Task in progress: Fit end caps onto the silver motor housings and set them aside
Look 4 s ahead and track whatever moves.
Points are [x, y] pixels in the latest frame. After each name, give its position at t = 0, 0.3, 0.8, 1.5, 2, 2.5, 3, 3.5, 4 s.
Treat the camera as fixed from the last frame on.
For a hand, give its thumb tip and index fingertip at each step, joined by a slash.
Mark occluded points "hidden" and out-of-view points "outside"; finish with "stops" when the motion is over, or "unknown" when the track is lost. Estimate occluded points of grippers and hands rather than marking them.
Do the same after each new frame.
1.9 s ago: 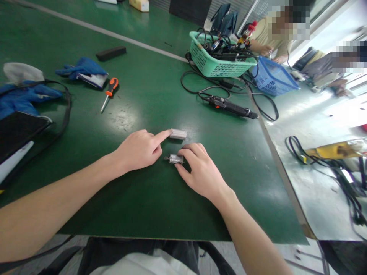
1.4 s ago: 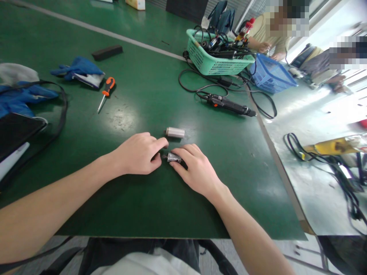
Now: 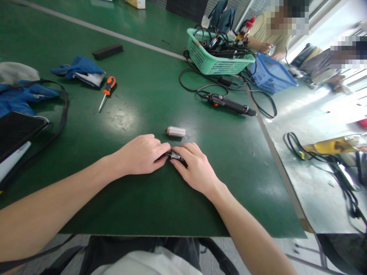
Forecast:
short silver motor with black shaft: [175, 156] [176, 155] [177, 155] [177, 155] [178, 154] [177, 155] [178, 153] [237, 134] [245, 133]
right hand: [174, 159]/[169, 152] [174, 159]/[170, 152] [175, 158]/[171, 151] [176, 158]/[171, 150] [176, 157]/[172, 151] [176, 158]/[172, 150] [178, 160]/[167, 156] [237, 135]/[230, 130] [245, 135]/[241, 122]

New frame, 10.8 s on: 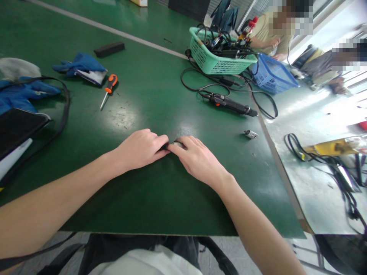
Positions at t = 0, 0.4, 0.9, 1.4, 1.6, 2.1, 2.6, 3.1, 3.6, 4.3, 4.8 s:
short silver motor with black shaft: [250, 134] [250, 134] [247, 134] [233, 137] [223, 138] [168, 148] [179, 149] [180, 157] stops
long silver cylindrical motor housing: [178, 145] [207, 117] [243, 125] [210, 130] [174, 134] [175, 137] [178, 137] stops
left hand: [168, 150]/[160, 148] [167, 150]/[162, 148] [166, 149]/[162, 148] [167, 148]/[162, 148] [164, 143]/[161, 144] [162, 141]/[162, 139] [162, 142]/[169, 135] [163, 142]/[170, 135] [167, 157]/[165, 155] stops
right hand: [178, 153]/[168, 148] [210, 122]/[202, 119] [246, 126]/[240, 121] [216, 132]/[208, 128] [184, 136]/[175, 131] [183, 143]/[175, 133] [179, 155]/[175, 150] [178, 161]/[174, 157] [177, 161]/[175, 156] [176, 160]/[173, 153] [175, 160]/[172, 153]

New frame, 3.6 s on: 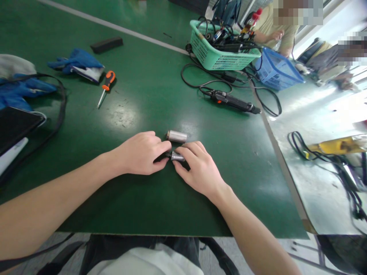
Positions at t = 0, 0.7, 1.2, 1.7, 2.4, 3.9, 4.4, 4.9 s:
short silver motor with black shaft: [177, 157] [177, 156] [177, 156] [178, 156] [179, 156] [178, 157] [178, 157] [220, 146]
right hand: [177, 160]/[174, 155] [175, 160]/[172, 152] [175, 160]/[171, 152] [175, 160]/[172, 153] [176, 160]/[172, 151] [177, 160]/[172, 152] [177, 161]/[171, 154] [215, 146]/[208, 141]

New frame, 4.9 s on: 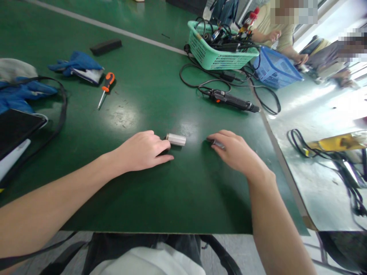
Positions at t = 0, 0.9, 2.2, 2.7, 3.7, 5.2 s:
short silver motor with black shaft: [218, 144] [252, 134] stops
long silver cylindrical motor housing: [176, 140] [176, 140] [178, 150] stops
left hand: [171, 157]/[163, 152] [169, 154]/[162, 152] [165, 151]/[164, 147] stops
right hand: [214, 144]/[207, 140] [248, 133]/[251, 123] [177, 155]/[169, 146] [174, 155]/[171, 146] stops

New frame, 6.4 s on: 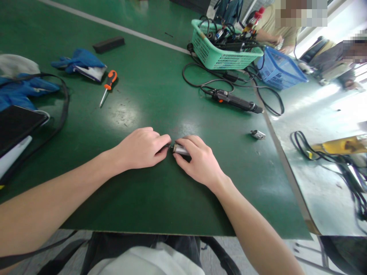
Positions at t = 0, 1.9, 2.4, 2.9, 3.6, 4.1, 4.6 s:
short silver motor with black shaft: [257, 134] hidden [255, 130] [238, 131] [186, 133] [187, 143] [187, 144]
long silver cylindrical motor housing: [181, 150] [219, 111] [251, 124] [193, 126] [183, 127] stops
left hand: [166, 147]/[164, 147] [170, 148]/[159, 149] [170, 149]/[160, 149] [170, 146]/[163, 146] [166, 141]/[169, 134] [167, 142]/[176, 128] [167, 148]/[171, 144]
right hand: [177, 153]/[174, 145] [221, 115]/[218, 111] [253, 126]/[246, 122] [198, 128]/[189, 123] [182, 142]/[179, 136] [179, 150]/[178, 145] [179, 151]/[178, 147]

